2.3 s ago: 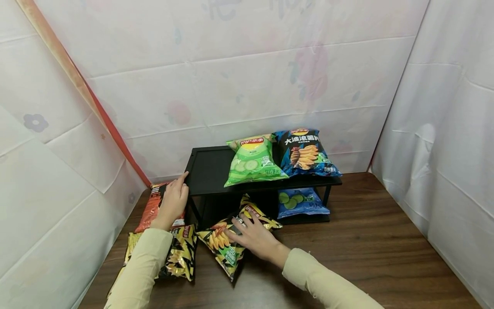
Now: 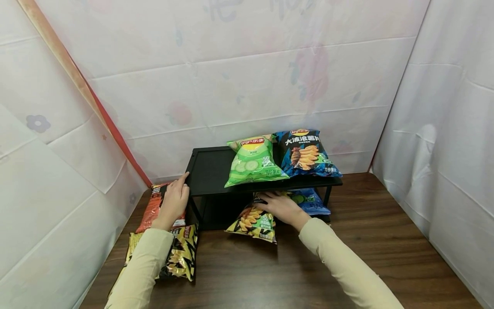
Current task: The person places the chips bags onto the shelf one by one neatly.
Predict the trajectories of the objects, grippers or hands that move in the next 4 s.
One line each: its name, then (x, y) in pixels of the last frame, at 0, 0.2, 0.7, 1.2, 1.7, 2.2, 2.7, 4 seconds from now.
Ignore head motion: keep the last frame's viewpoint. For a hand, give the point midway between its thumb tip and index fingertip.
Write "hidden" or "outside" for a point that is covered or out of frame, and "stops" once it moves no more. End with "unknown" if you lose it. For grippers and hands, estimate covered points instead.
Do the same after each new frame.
right hand: (258, 207) (259, 205) (258, 212) (246, 221) (248, 230) (251, 223) (253, 222) (256, 209)

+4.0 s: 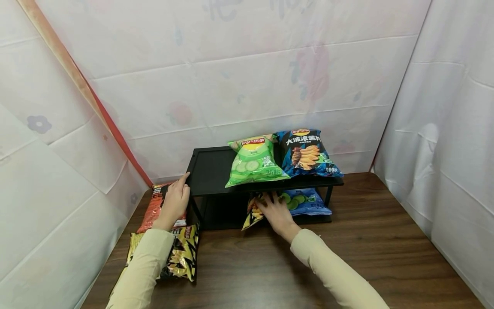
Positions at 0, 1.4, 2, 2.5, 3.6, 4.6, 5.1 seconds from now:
right hand: (257, 209) (248, 205) (253, 199) (260, 203) (273, 194) (322, 164) (327, 169)

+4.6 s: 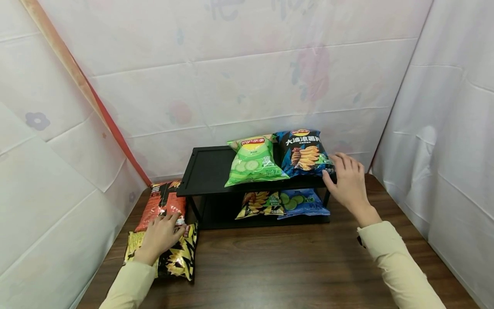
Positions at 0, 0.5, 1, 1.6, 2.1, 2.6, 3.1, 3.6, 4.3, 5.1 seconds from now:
yellow and black chips bag: (160, 253) (160, 253) (160, 253) (160, 253) (160, 253) (160, 253) (160, 254) (160, 254) (157, 250) (160, 236)
left hand: (174, 222) (177, 229) (179, 232) (180, 235) (179, 235) (180, 233) (181, 235) (181, 237) (178, 231) (178, 221)
right hand: (321, 164) (326, 170) (324, 174) stops

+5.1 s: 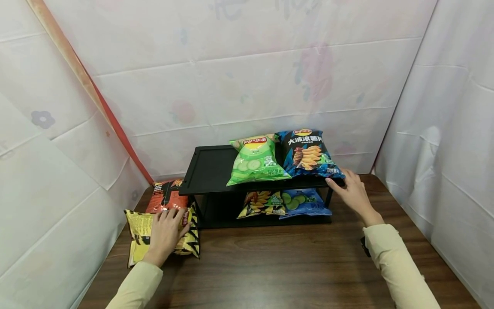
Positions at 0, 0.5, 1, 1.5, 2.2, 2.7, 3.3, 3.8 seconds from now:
yellow and black chips bag: (162, 234) (163, 230) (163, 227) stops
left hand: (180, 220) (181, 217) (181, 214) (181, 212) stops

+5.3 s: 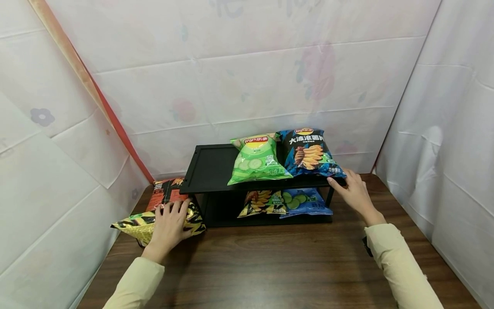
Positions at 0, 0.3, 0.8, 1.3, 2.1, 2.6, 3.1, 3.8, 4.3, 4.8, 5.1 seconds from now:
yellow and black chips bag: (160, 224) (160, 224) (157, 224) (156, 222) (155, 223) (154, 224) (154, 225) (153, 230) (154, 236) (157, 242) (157, 244)
left hand: (184, 217) (181, 217) (179, 215) (179, 215) (178, 220) (181, 220) (177, 217) (175, 218) (175, 224) (185, 230) (188, 230)

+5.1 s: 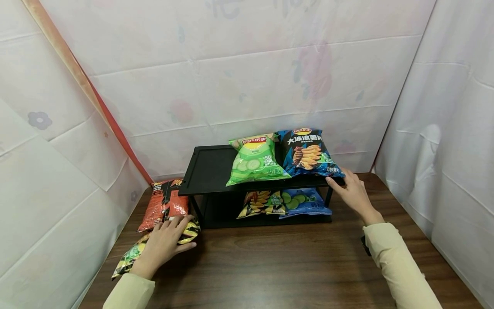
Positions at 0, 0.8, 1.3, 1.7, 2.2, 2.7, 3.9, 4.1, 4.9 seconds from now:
left hand: (187, 231) (183, 242) (181, 250) (180, 250) (182, 252) (179, 248) (175, 239) (175, 238) (167, 226)

